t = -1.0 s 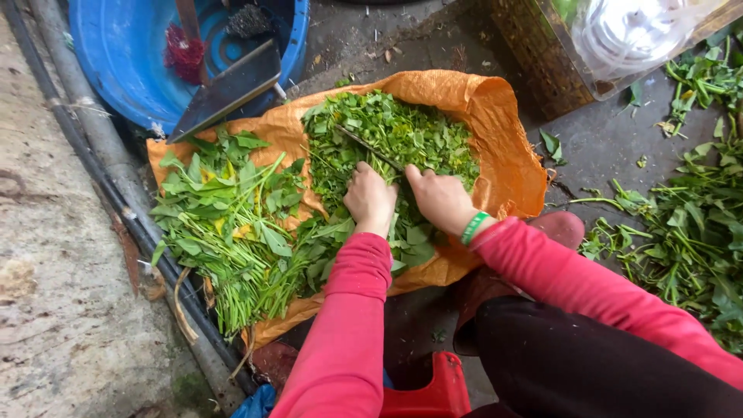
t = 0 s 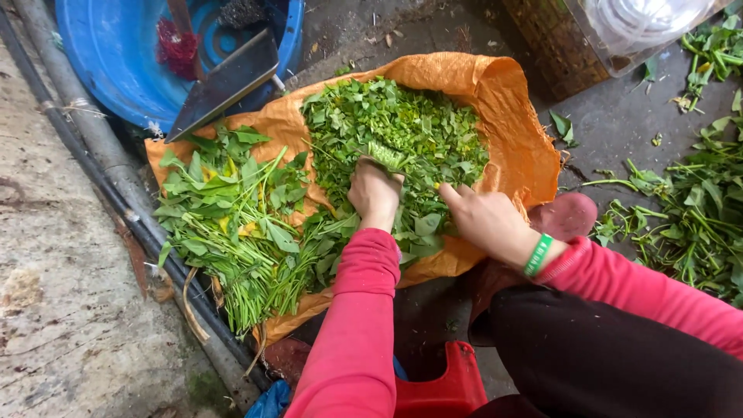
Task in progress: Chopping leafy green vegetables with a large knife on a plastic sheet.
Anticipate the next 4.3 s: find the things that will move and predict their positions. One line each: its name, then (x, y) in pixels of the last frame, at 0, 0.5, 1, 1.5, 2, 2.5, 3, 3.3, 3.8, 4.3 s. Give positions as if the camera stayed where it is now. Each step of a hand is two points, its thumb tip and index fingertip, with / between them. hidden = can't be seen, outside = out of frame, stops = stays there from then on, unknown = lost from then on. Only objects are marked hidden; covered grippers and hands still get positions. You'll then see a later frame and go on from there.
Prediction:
large knife: (409, 174) (383, 147) (410, 176) (392, 174) (400, 182) (380, 158) (378, 175) (383, 171) (406, 138) (421, 180)
bunch of leafy green stems: (388, 176) (390, 184) (389, 185) (387, 197) (387, 201) (386, 194) (388, 205) (374, 206) (388, 174) (382, 179)
left hand: (399, 174)/(375, 166) (399, 179)/(369, 164) (401, 188)/(370, 167) (398, 193)/(365, 177) (395, 190)/(364, 175) (397, 190)/(365, 177) (393, 191)/(361, 175) (386, 201)/(349, 182) (407, 181)/(354, 142) (392, 183)/(355, 164)
right hand: (456, 204)/(449, 190) (431, 183)/(429, 173) (457, 205)/(450, 191) (443, 204)/(441, 192) (455, 211)/(448, 196) (427, 186)/(424, 176) (433, 200)/(429, 191) (427, 195)/(426, 184) (444, 181)/(451, 174) (463, 211)/(462, 197)

